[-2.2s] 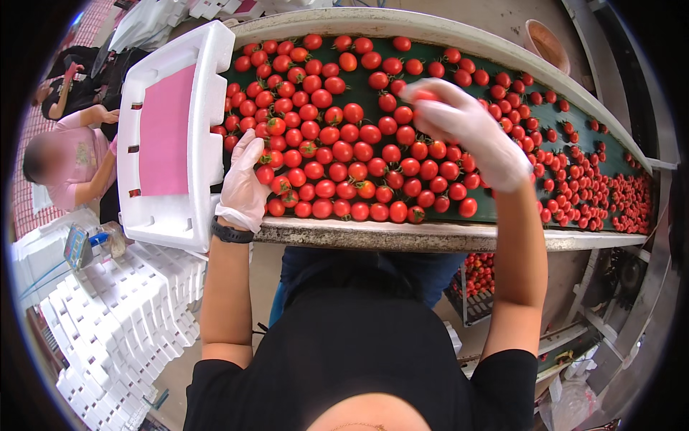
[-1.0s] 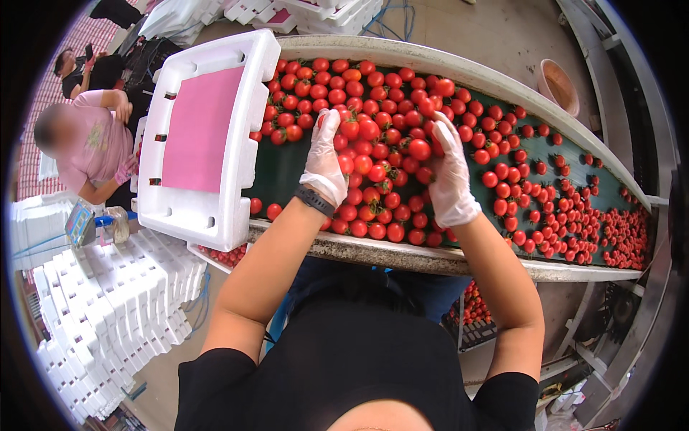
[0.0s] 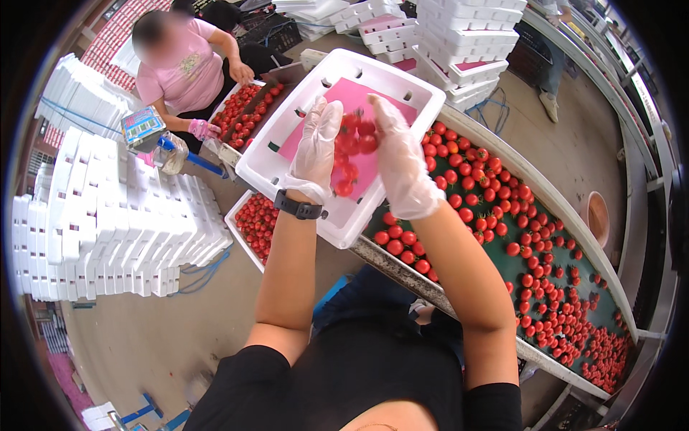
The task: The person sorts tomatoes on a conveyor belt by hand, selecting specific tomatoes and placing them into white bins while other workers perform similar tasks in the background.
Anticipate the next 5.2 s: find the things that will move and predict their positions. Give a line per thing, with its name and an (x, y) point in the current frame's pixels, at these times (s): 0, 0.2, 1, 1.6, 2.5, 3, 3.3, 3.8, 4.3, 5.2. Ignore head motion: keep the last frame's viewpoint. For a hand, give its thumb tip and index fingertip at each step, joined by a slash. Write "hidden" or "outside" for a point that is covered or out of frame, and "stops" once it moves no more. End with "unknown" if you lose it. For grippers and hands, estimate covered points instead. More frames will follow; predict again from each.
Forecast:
handful of tomatoes: (354, 145) (314, 149) (314, 149) (314, 149) hidden hidden hidden hidden hidden hidden
handful of tomatoes: hidden hidden (439, 253) (485, 241) (391, 194) hidden hidden hidden hidden hidden
red tomato: hidden hidden hidden hidden hidden (525, 199) (561, 251) hidden hidden hidden
left hand: (332, 109)/(324, 98) (367, 140)/(360, 112) (434, 229)/(419, 199) (496, 226)/(495, 212) (355, 146)/(358, 114) (438, 213)/(429, 199) (449, 195)/(440, 184) (445, 167)/(444, 164) (472, 159)/(468, 161) (519, 178)/(522, 183)
right hand: (380, 105)/(371, 98) (482, 153)/(466, 134) (530, 296)/(523, 287) (508, 233)/(513, 225) (501, 206)/(478, 178) (521, 199)/(525, 195) (570, 247)/(557, 244) (566, 398)/(564, 386) (553, 288)/(557, 277) (577, 373)/(583, 364)

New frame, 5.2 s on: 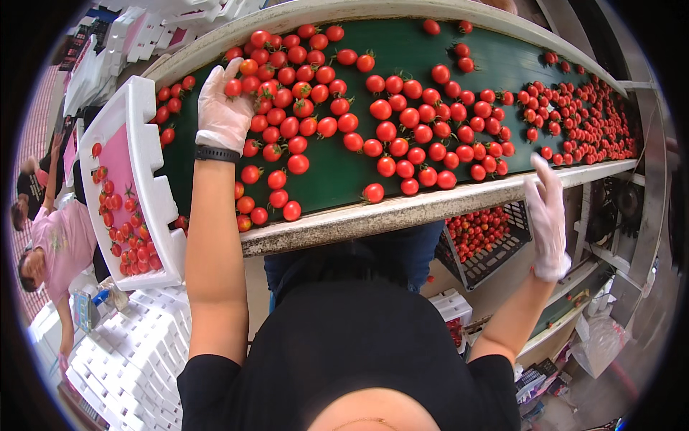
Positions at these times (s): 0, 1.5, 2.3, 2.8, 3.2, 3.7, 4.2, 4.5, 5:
handful of tomatoes: hidden (323, 108) (356, 78) (168, 90) (88, 185) hidden hidden hidden hidden
handful of tomatoes: hidden hidden hidden hidden hidden (256, 232) (304, 171) (307, 170) (311, 142)
left hand: (214, 71)/(235, 62) (244, 58)/(260, 54) (321, 44)/(314, 33) (165, 68)/(153, 54) (61, 194)/(64, 178) (163, 156)/(153, 105) (250, 177)/(222, 159) (234, 163)/(227, 142) (288, 104)/(292, 87)
right hand: (533, 183)/(538, 162) (583, 206)/(576, 193) (369, 36)/(362, 24) (157, 67)/(155, 45) (67, 169)/(62, 163) (480, 62)/(476, 44) (489, 143)/(478, 130) (394, 136)/(387, 109) (301, 105)/(294, 86)

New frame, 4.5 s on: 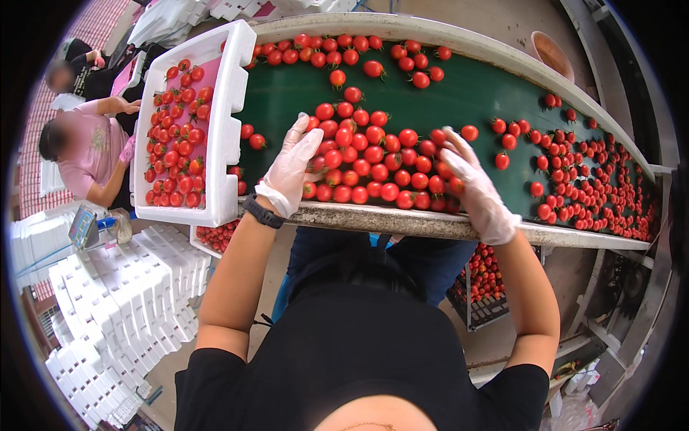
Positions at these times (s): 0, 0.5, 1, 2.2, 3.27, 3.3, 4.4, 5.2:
handful of tomatoes: (371, 159) (383, 138) (170, 76) hidden hidden hidden hidden hidden
handful of tomatoes: hidden hidden hidden hidden (428, 166) (429, 165) (211, 55) hidden
left hand: (315, 133)/(308, 116) (375, 102)/(380, 90) (144, 70)/(168, 51) (376, 64)/(366, 44) (332, 142)/(335, 127) (338, 139)/(342, 123) (205, 48)/(192, 30) (390, 162)/(372, 114)
right hand: (449, 151)/(445, 131) (387, 106)/(384, 90) (152, 67)/(153, 51) (462, 103)/(477, 81) (541, 163)/(518, 154) (537, 159)/(514, 150) (211, 35)/(210, 26) (447, 194)/(431, 161)

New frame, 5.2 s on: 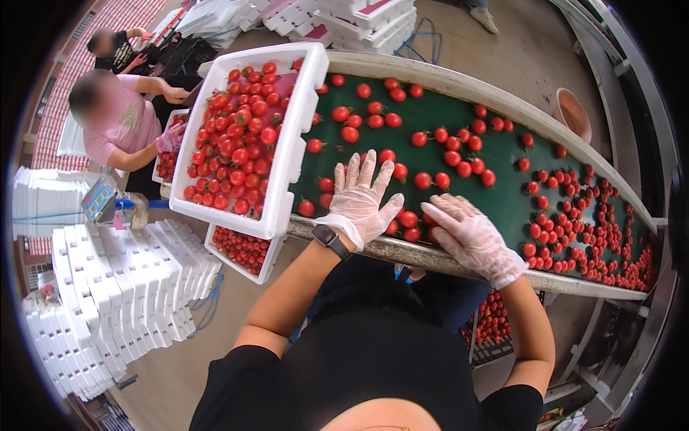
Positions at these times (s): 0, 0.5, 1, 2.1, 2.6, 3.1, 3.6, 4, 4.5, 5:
handful of tomatoes: hidden (417, 216) (417, 216) (327, 94) hidden hidden hidden hidden hidden hidden
red tomato: hidden hidden hidden hidden hidden hidden (269, 125) (285, 108) (536, 338) hidden
left hand: (398, 201)/(389, 160) (358, 190)/(347, 167) (393, 187)/(386, 177) (322, 78)/(302, 41) (373, 189)/(375, 151) (387, 204)/(377, 177) (260, 135)/(275, 114) (305, 135)/(314, 105) (459, 254)/(470, 228) (422, 225)/(403, 187)
right hand: (440, 233)/(431, 205) (540, 233)/(546, 219) (536, 237)/(534, 216) (332, 76)/(321, 31) (451, 152)/(453, 111) (564, 242)/(571, 223) (567, 251)/(570, 236) (576, 262)/(575, 247) (547, 332)/(542, 322) (579, 266)/(590, 249)

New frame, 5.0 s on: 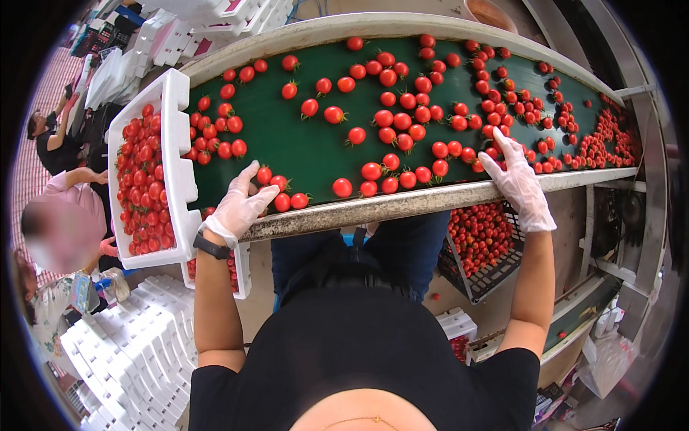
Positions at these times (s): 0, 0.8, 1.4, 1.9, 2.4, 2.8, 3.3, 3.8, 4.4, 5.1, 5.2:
handful of tomatoes: hidden (377, 131) (382, 112) (202, 107) (115, 189) hidden hidden hidden hidden hidden hidden
handful of tomatoes: hidden hidden hidden hidden hidden hidden (290, 101) (296, 93) (266, 72) (104, 167) (111, 165)
left hand: (272, 192)/(252, 166) (383, 152)/(365, 112) (379, 120)/(372, 80) (225, 144)/(180, 78) (93, 213)/(94, 198) (129, 225)/(123, 209) (215, 172)/(221, 163) (213, 93)/(225, 91) (233, 55)/(248, 47) (71, 187)/(78, 168) (74, 205)/(79, 186)
right hand: (488, 155)/(499, 131) (382, 127)/(381, 113) (377, 102)/(363, 96) (185, 104)/(188, 97) (107, 144)/(114, 127) (174, 258)/(151, 242) (471, 107)/(457, 101) (362, 53)/(357, 42) (273, 45)/(269, 35) (86, 113)/(89, 110) (100, 123)/(99, 114)

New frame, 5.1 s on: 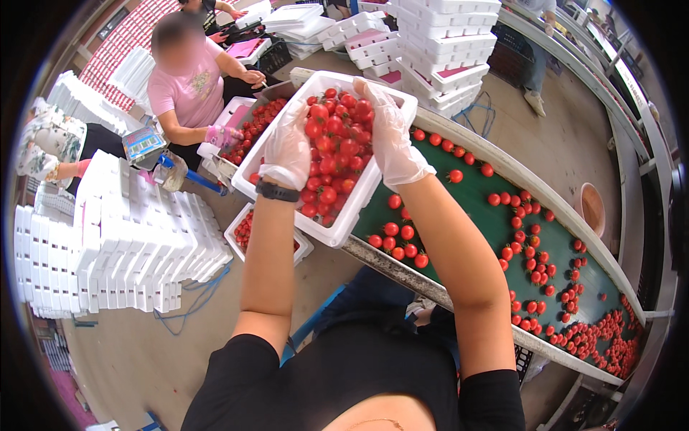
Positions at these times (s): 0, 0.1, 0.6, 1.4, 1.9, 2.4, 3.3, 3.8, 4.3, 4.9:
white foam box with pink liner: (326, 153) (326, 153) (326, 153) (326, 153) (326, 153) (326, 153) (345, 161) (350, 155) stops
handful of tomatoes: hidden hidden hidden hidden (453, 229) (499, 255) hidden hidden hidden hidden
red tomato: hidden hidden hidden hidden hidden hidden hidden (289, 164) (470, 287) hidden
left hand: (298, 106)/(308, 100) (284, 117)/(291, 108) (334, 148)/(338, 134) (435, 276)/(448, 257) (457, 256)/(452, 219) (489, 278)/(499, 242) (285, 169)/(290, 149) (290, 169)/(293, 152) (459, 275)/(462, 268) (338, 282)/(352, 302)
right hand: (366, 91)/(359, 85) (358, 103)/(355, 92) (323, 208)/(314, 181) (503, 282)/(503, 264) (527, 299)/(535, 287) (493, 258)/(501, 243) (424, 131)/(413, 116) (469, 212)/(461, 193) (461, 295)/(490, 254) (535, 391)/(536, 379)

